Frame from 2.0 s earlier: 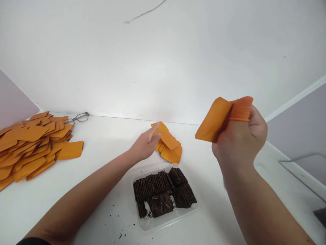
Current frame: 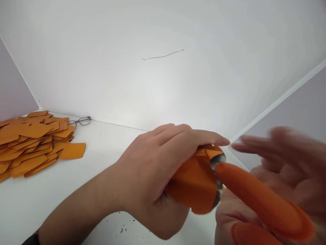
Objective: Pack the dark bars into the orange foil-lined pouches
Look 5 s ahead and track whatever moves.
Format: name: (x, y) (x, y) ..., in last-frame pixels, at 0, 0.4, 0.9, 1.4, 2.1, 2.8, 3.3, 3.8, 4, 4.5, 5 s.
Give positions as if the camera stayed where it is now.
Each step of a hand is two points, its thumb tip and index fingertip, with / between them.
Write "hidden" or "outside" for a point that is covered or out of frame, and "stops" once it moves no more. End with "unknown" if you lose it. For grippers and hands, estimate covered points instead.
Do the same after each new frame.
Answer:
orange foil-lined pouch: (196, 180) (186, 170) (170, 171) (172, 171) (178, 164) (176, 172) (176, 171) (164, 185) (143, 187) (148, 188) (149, 192)
left hand: (177, 173)/(232, 148) (182, 177)/(221, 145) (166, 184)/(198, 168) (167, 181)/(181, 171) (177, 162)/(200, 157) (183, 169)/(197, 174) (174, 174)/(193, 177) (161, 180)/(180, 187) (140, 186)/(153, 188) (144, 188)/(155, 188) (145, 192)/(155, 191)

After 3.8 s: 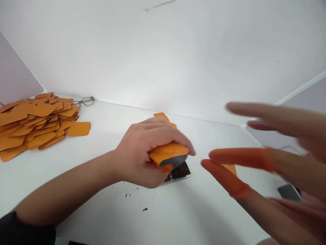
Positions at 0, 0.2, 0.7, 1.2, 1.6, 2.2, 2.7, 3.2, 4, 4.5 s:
orange foil-lined pouch: (169, 156) (147, 161) (152, 162) (152, 165) (153, 161) (150, 148) (150, 146) (152, 149) (152, 151) (159, 153)
dark flat bar: hidden hidden hidden hidden (194, 159) (167, 158) (154, 146) (159, 146) hidden hidden
left hand: (165, 151)/(188, 158) (143, 160)/(158, 162) (148, 162)/(160, 162) (148, 166)/(160, 164) (147, 157)/(159, 152) (144, 150)/(156, 131) (148, 150)/(156, 129) (151, 156)/(160, 133) (153, 157)/(158, 134) (155, 168)/(166, 139)
right hand: (221, 167)/(219, 168) (169, 168)/(181, 171) (164, 170)/(168, 175) (164, 172)/(168, 175) (184, 160)/(190, 153) (170, 156)/(175, 160) (158, 149)/(153, 145) (161, 162)/(157, 147) (153, 168)/(152, 159) (154, 163)/(156, 146)

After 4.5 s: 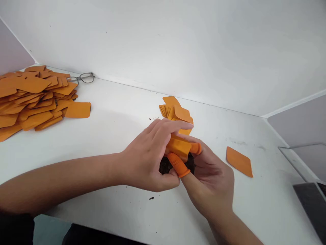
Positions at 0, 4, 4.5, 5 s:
orange foil-lined pouch: (178, 146) (228, 167) (186, 166) (191, 149)
left hand: (171, 163)/(194, 130) (189, 149)/(180, 158) (181, 146)/(184, 149) (178, 147)/(190, 143)

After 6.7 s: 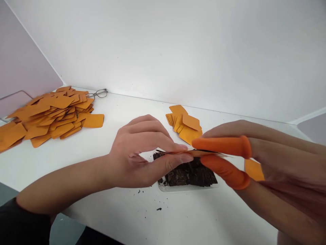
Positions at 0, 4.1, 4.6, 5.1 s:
small stack of orange pouches: (183, 125) hidden (179, 124) (177, 124)
left hand: (192, 159)/(182, 158) (153, 139)/(168, 141) (163, 120)/(171, 115) (181, 131)/(175, 112)

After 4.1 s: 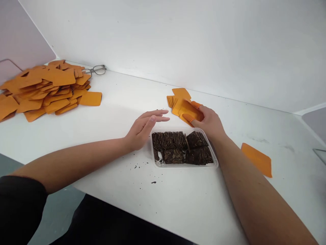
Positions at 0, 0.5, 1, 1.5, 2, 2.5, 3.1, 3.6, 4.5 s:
left hand: (155, 117)/(171, 120) (168, 97)/(177, 95) (184, 114)/(180, 95) (178, 113)/(179, 93) (187, 111)/(188, 96) (188, 115)/(194, 104) (189, 116)/(190, 104) (171, 74)/(173, 78) (180, 116)/(188, 103)

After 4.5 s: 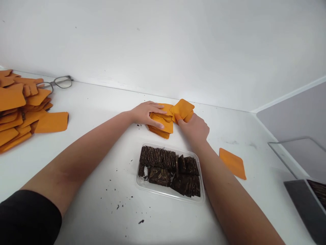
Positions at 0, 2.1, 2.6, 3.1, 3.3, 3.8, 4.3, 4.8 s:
small stack of orange pouches: (168, 118) (166, 105) (162, 106) (174, 114) (172, 115) (160, 115) (158, 114) (162, 118)
left hand: (160, 127)/(166, 112) (165, 122)/(159, 114) (167, 120)/(158, 114) (171, 129)/(163, 124) (169, 130)/(164, 121) (162, 125)/(161, 114) (162, 121)/(159, 107) (164, 126)/(166, 107)
right hand: (178, 115)/(184, 118) (190, 117)/(181, 103) (163, 125)/(162, 122) unknown

